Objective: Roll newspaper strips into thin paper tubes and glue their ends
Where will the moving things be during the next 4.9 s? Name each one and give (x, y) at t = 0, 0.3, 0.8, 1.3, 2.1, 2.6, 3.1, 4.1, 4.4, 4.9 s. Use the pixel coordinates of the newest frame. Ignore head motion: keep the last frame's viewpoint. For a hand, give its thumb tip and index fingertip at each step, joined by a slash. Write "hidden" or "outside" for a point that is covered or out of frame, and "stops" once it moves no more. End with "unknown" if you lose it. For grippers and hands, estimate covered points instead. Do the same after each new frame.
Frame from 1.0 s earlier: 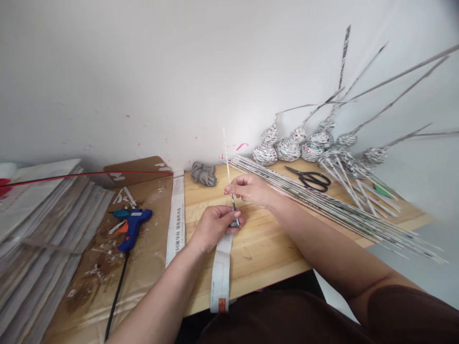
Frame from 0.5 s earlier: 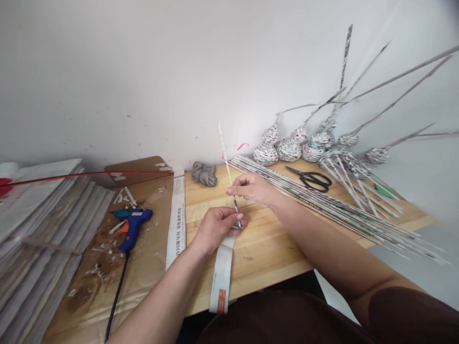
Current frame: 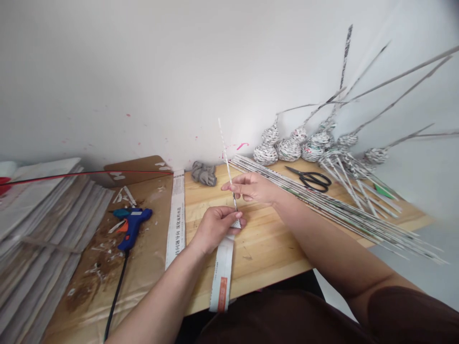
newspaper strip rolled into a thin tube: (235, 204) (235, 204) (237, 201) (238, 200) (239, 200) (204, 184) (200, 185) (196, 184) stops
left hand: (243, 214)/(245, 220) (244, 213)/(246, 219) (246, 214)/(246, 221) (248, 218)/(248, 224) (248, 218)/(249, 222) (218, 193)/(222, 193) (211, 189)/(215, 190) stops
right hand: (227, 188)/(227, 193) (229, 186)/(227, 191) (231, 183)/(233, 188) (233, 179)/(232, 185) (235, 179)/(231, 185) (218, 204)/(226, 202) (220, 202)/(219, 204) (219, 201)/(220, 197) (218, 200)/(218, 202) (218, 204)/(218, 203)

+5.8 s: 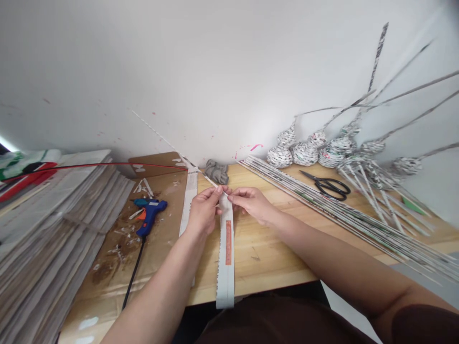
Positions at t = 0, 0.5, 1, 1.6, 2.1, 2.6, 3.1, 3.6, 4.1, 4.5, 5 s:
newspaper strip rolled into a thin tube: (212, 183) (231, 198) (243, 196) (248, 198) (252, 193) (247, 195) (248, 193) (246, 188) (244, 183) stops
left hand: (225, 187)/(227, 189) (225, 187)/(228, 191) (252, 212)/(253, 213) (257, 220)/(259, 226) (260, 222)/(261, 230) (259, 220)/(260, 225) (258, 219)/(259, 225) (257, 218)/(259, 222) (257, 218)/(260, 223) (258, 220)/(261, 223) (255, 217)/(257, 220)
right hand: (228, 197)/(229, 200) (233, 203)/(233, 206) (241, 189)/(233, 194) (244, 185)/(239, 188) (248, 180)/(245, 185) (245, 188)/(243, 193) (244, 193)/(246, 196) (245, 195)/(244, 199) (245, 194)/(241, 200) (243, 197)/(244, 200) (242, 199)/(242, 201)

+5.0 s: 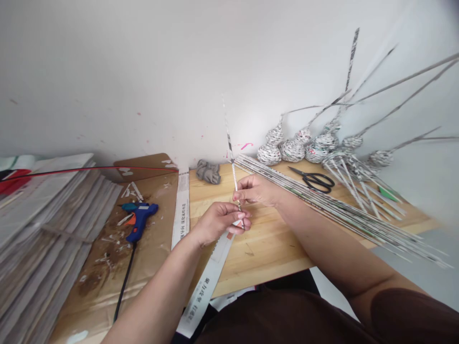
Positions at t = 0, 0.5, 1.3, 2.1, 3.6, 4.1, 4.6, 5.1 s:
newspaper strip rolled into a thin tube: (235, 178) (235, 176) (234, 178) (237, 173) (231, 155) (226, 149) (235, 159) (237, 157)
right hand: (234, 197)/(234, 199) (235, 197)/(232, 200) (235, 198)/(233, 201) (234, 196)/(238, 197) (219, 185)/(218, 173) (202, 170)/(210, 174) (239, 186)/(232, 192) (237, 191)/(237, 195)

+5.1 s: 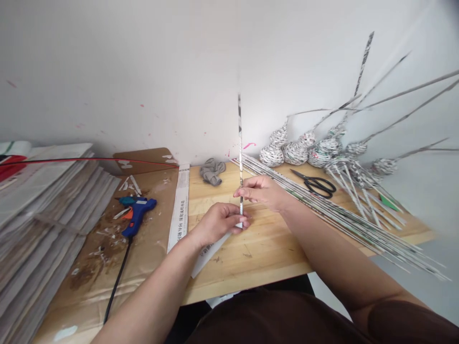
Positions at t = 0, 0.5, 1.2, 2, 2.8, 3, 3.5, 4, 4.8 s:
newspaper strip rolled into a thin tube: (241, 156) (248, 149) (249, 142) (262, 129) (290, 116) (311, 124) (279, 176) (251, 208) (255, 236)
left hand: (247, 219)/(250, 221) (248, 218)/(250, 220) (249, 219)/(250, 220) (250, 223)/(253, 221) (237, 210)/(237, 206) (232, 201)/(229, 199) (202, 177)/(202, 176) (185, 172)/(187, 176) (189, 173)/(191, 175)
right hand: (239, 191)/(238, 195) (240, 193)/(240, 194) (243, 191)/(240, 196) (248, 184)/(248, 188) (248, 184)/(251, 183) (252, 177)/(252, 176) (241, 178)/(240, 179) (245, 217)/(240, 201) (257, 204)/(255, 213)

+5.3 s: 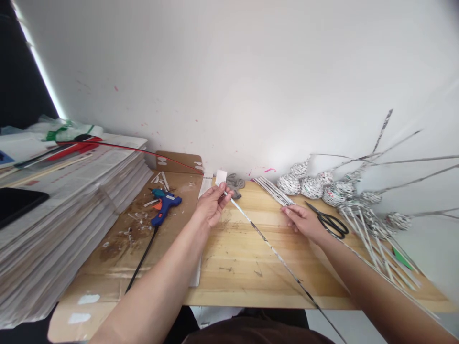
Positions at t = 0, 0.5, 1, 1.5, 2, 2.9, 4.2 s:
newspaper strip rolled into a thin tube: (276, 252) (268, 261) (271, 259) (266, 261) (268, 258) (266, 256) (261, 255)
right hand: (285, 210)/(282, 210) (252, 231)/(249, 243) (249, 223)/(244, 236) (246, 224)/(243, 235) (245, 218)/(240, 229) (243, 212)/(237, 223) (239, 208)/(230, 222)

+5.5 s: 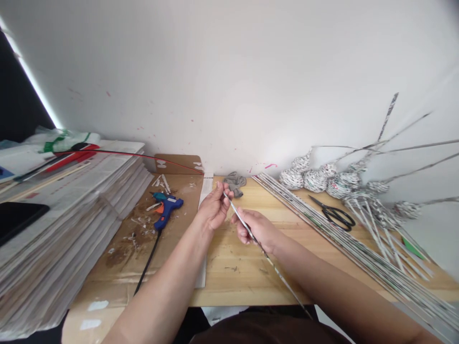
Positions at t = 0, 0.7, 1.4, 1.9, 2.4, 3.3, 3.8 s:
newspaper strip rolled into a thin tube: (263, 250) (271, 245) (274, 256) (272, 252) (268, 246) (272, 243) (271, 250)
right hand: (238, 209)/(235, 222) (255, 231)/(254, 242) (256, 225)/(253, 242) (265, 242)/(268, 265) (240, 223)/(243, 232) unknown

